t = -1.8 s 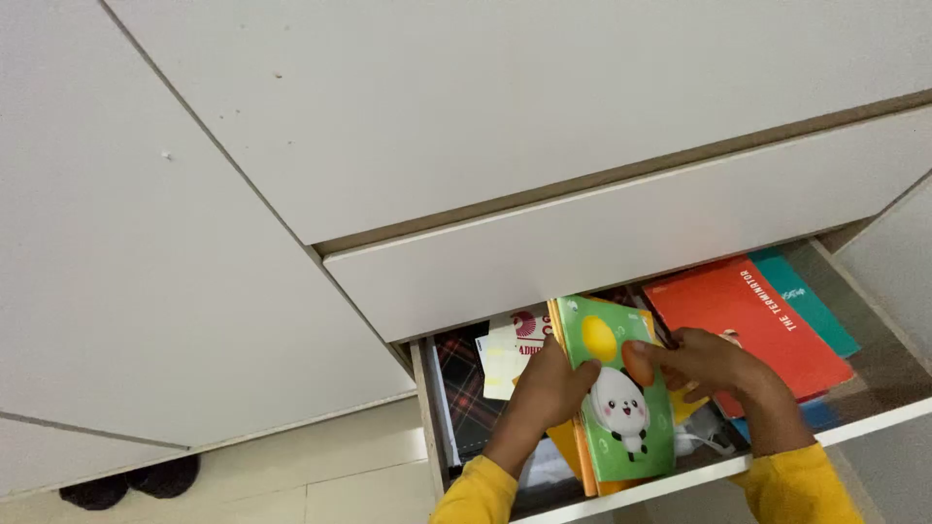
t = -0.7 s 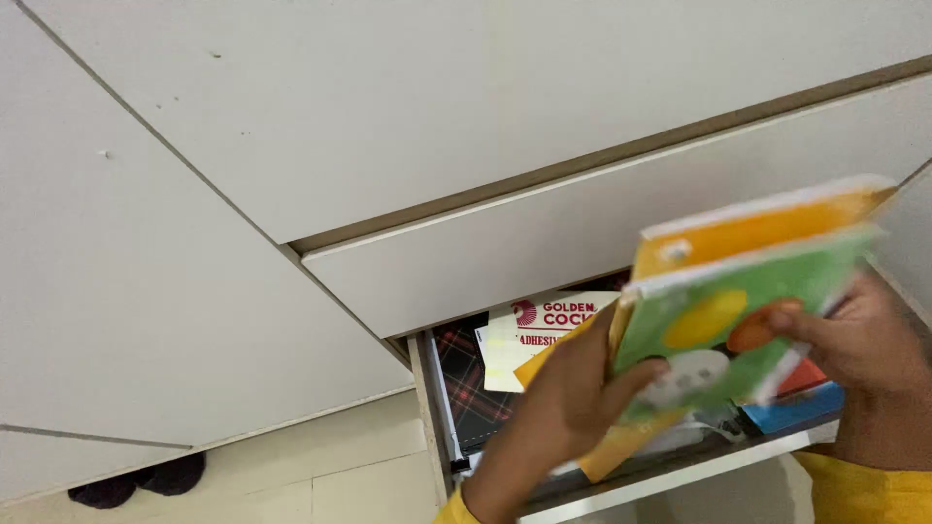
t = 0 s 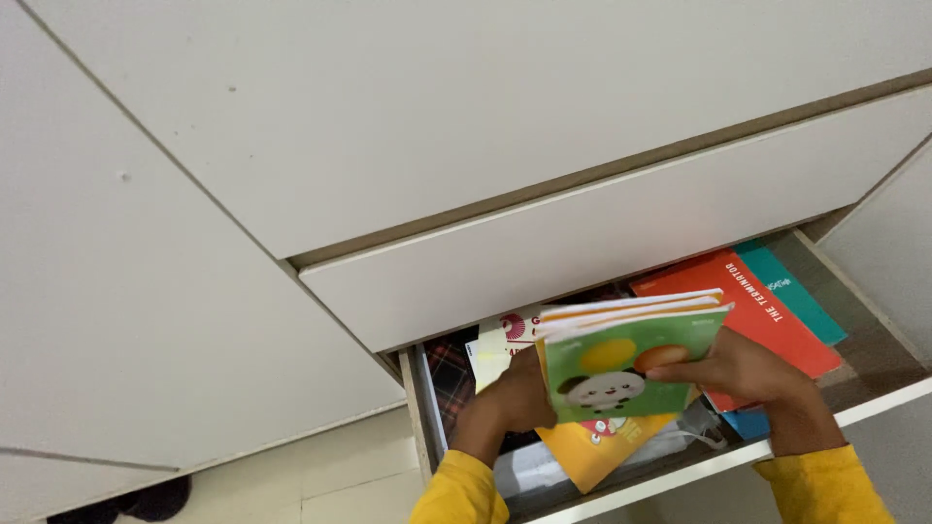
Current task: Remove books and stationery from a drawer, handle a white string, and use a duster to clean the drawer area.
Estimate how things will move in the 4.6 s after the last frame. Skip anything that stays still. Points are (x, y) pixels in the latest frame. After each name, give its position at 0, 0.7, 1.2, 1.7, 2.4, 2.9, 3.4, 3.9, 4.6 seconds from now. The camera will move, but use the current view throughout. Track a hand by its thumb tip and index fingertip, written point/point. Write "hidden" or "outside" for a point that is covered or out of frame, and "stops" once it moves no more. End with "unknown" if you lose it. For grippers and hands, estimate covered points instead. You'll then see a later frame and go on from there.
stack of notebooks with green panda cover: (629, 361) (661, 343) (689, 293) (613, 330) (606, 338) (590, 332) (576, 324) (578, 326) (567, 331)
yellow notebook: (600, 441) (605, 446) (583, 293) (612, 273) hidden hidden hidden hidden hidden
red Terminator notebook: (750, 313) (750, 313) (750, 313) (750, 313) (750, 313) (750, 313) (711, 327) (758, 346) (789, 320)
left hand: (554, 417)/(571, 361) (567, 430)/(595, 386) (545, 357)/(553, 325) (565, 368)/(552, 318) (562, 372)/(565, 348) (551, 359)/(549, 346) (548, 357)/(548, 341) stops
right hand: (649, 368)/(640, 350) (694, 360)/(677, 309) (706, 318)/(705, 285) (630, 343)/(629, 317) (605, 360)/(602, 325) (626, 364)/(626, 335) (719, 334)/(757, 333) (792, 364)/(801, 360) (845, 379)/(841, 346)

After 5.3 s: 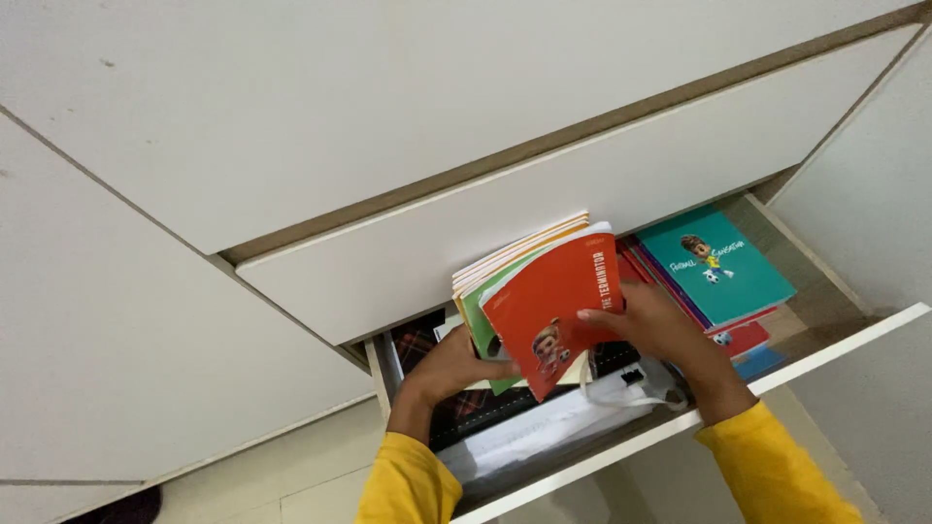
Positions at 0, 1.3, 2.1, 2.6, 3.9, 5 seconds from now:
stack of notebooks with green panda cover: (492, 298) (634, 426) (634, 289) (628, 299) stops
red Terminator notebook: (556, 309) (694, 359) (701, 271) (669, 271) stops
Golden Cock adhesive label pack: (451, 332) (451, 332) (451, 332) (492, 357) (502, 363) (506, 381)
left hand: (518, 371)/(516, 318) (609, 366)/(621, 361) (642, 358)/(650, 339) (466, 351)/(449, 326) (470, 359)/(463, 327) (473, 344)/(472, 329)
right hand: (582, 318)/(586, 301) (695, 319)/(676, 317) (645, 320)/(639, 272) (566, 341)/(582, 324) (480, 364)/(488, 309) (525, 335)/(523, 316)

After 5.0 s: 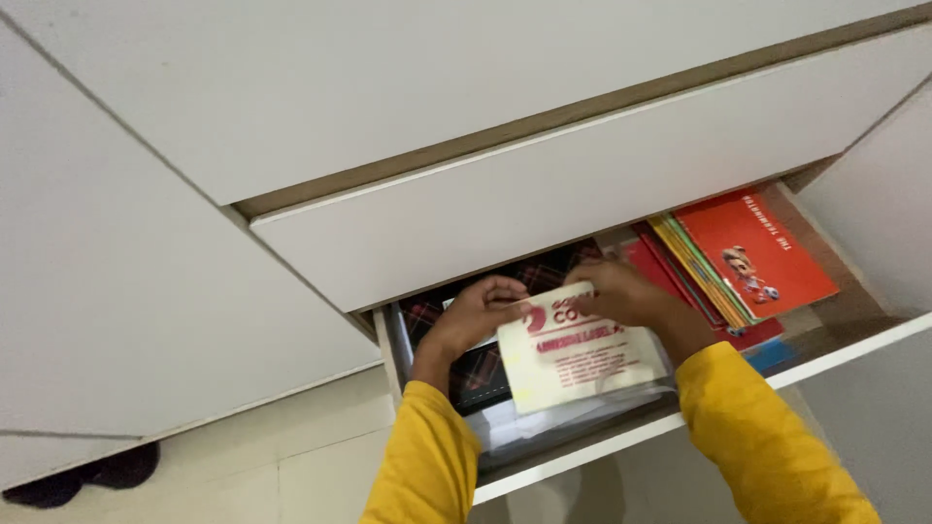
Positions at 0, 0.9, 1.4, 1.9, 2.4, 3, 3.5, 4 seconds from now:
Golden Cock adhesive label pack: (580, 346) (765, 290) (793, 307) (843, 313) (927, 316) (876, 316) (887, 305) outside
pile of teal, dark red and blue notebooks: (692, 298) (692, 298) (692, 298) (673, 337) (683, 341) (650, 307) (666, 318) (673, 301)
left hand: (526, 309)/(521, 294) (570, 388)/(568, 328) (597, 371)/(590, 332) (648, 333)/(629, 322) (648, 315)/(616, 297) (636, 313)/(627, 312) (656, 335)/(635, 325) (662, 317)/(658, 312)
right hand: (576, 305)/(572, 285) (700, 284)/(718, 249) (683, 297)/(698, 260) (669, 319)/(701, 257) (698, 327)/(718, 264) (680, 297)/(701, 246) (696, 310)/(713, 263) (725, 309)/(741, 275)

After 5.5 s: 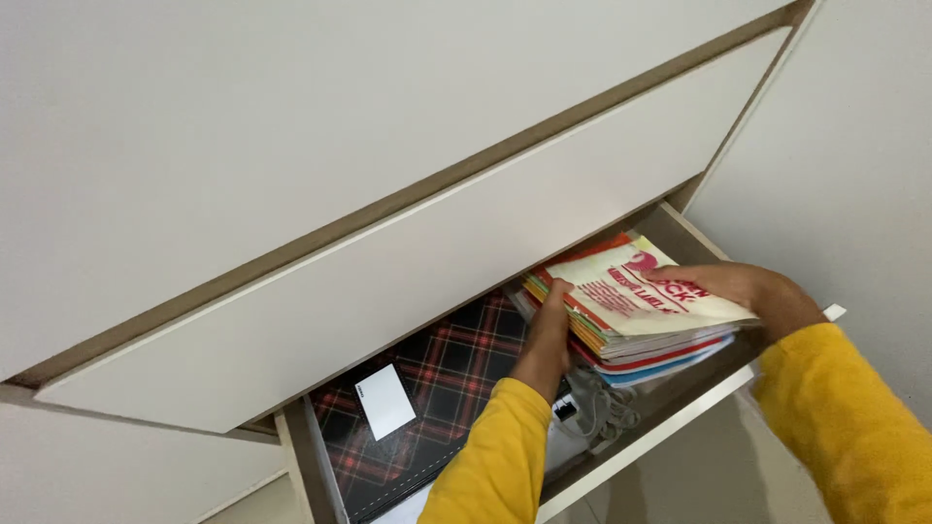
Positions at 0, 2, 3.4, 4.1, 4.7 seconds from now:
stack of notebooks with green panda cover: (604, 335) outside outside outside outside
red Terminator notebook: (597, 255) outside outside outside outside
Golden Cock adhesive label pack: (645, 291) outside outside outside outside
pile of teal, dark red and blue notebooks: (648, 358) outside outside outside outside
left hand: (569, 282)/(580, 283) outside outside outside outside
right hand: (648, 272)/(649, 305) outside outside outside outside

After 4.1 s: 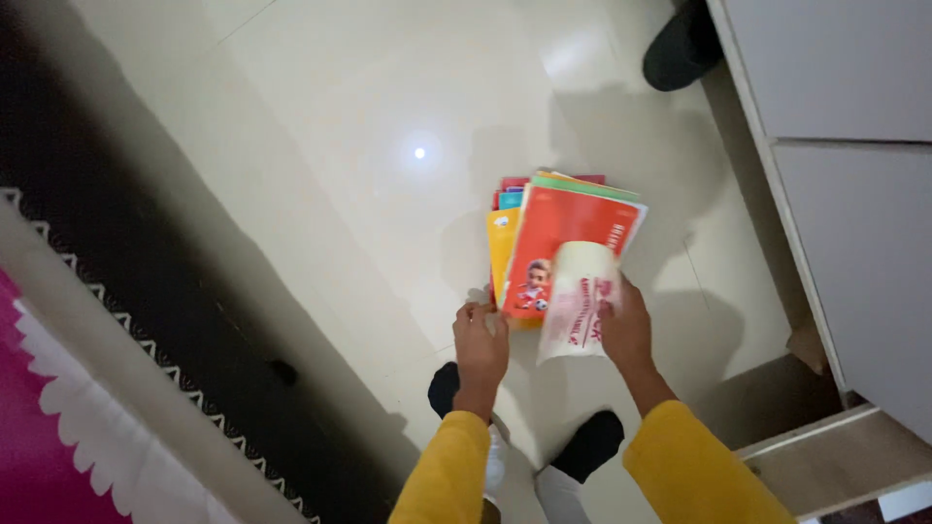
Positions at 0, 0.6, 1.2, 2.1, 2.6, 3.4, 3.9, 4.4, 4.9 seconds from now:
red Terminator notebook: (565, 245) (562, 225) stops
Golden Cock adhesive label pack: (580, 301) (541, 293) stops
left hand: (499, 316)/(484, 303) (545, 356)/(520, 314) (593, 482)/(572, 432) outside outside outside outside outside outside
right hand: (605, 303)/(617, 274) (605, 343)/(651, 315) (656, 463)/(692, 422) outside outside outside outside outside outside

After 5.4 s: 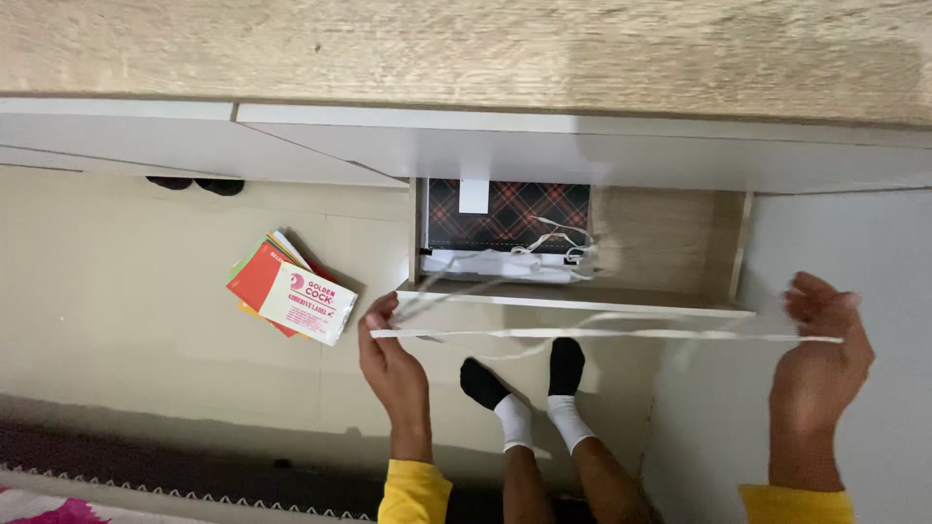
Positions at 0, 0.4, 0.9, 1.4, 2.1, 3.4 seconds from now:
white string: (604, 333) (607, 357) (567, 342) (613, 402) (360, 333) (338, 352)
left hand: (373, 314)/(396, 301) (331, 325)/(367, 314) (362, 387)/(290, 370) (508, 435)/(506, 446) (319, 373)/(345, 366) (326, 405)/(344, 403)
right hand: (835, 292)/(790, 284) (878, 330)/(821, 313) (725, 365)/(715, 344) (741, 330)/(697, 363) (505, 301)/(504, 294) (425, 367)/(423, 351)

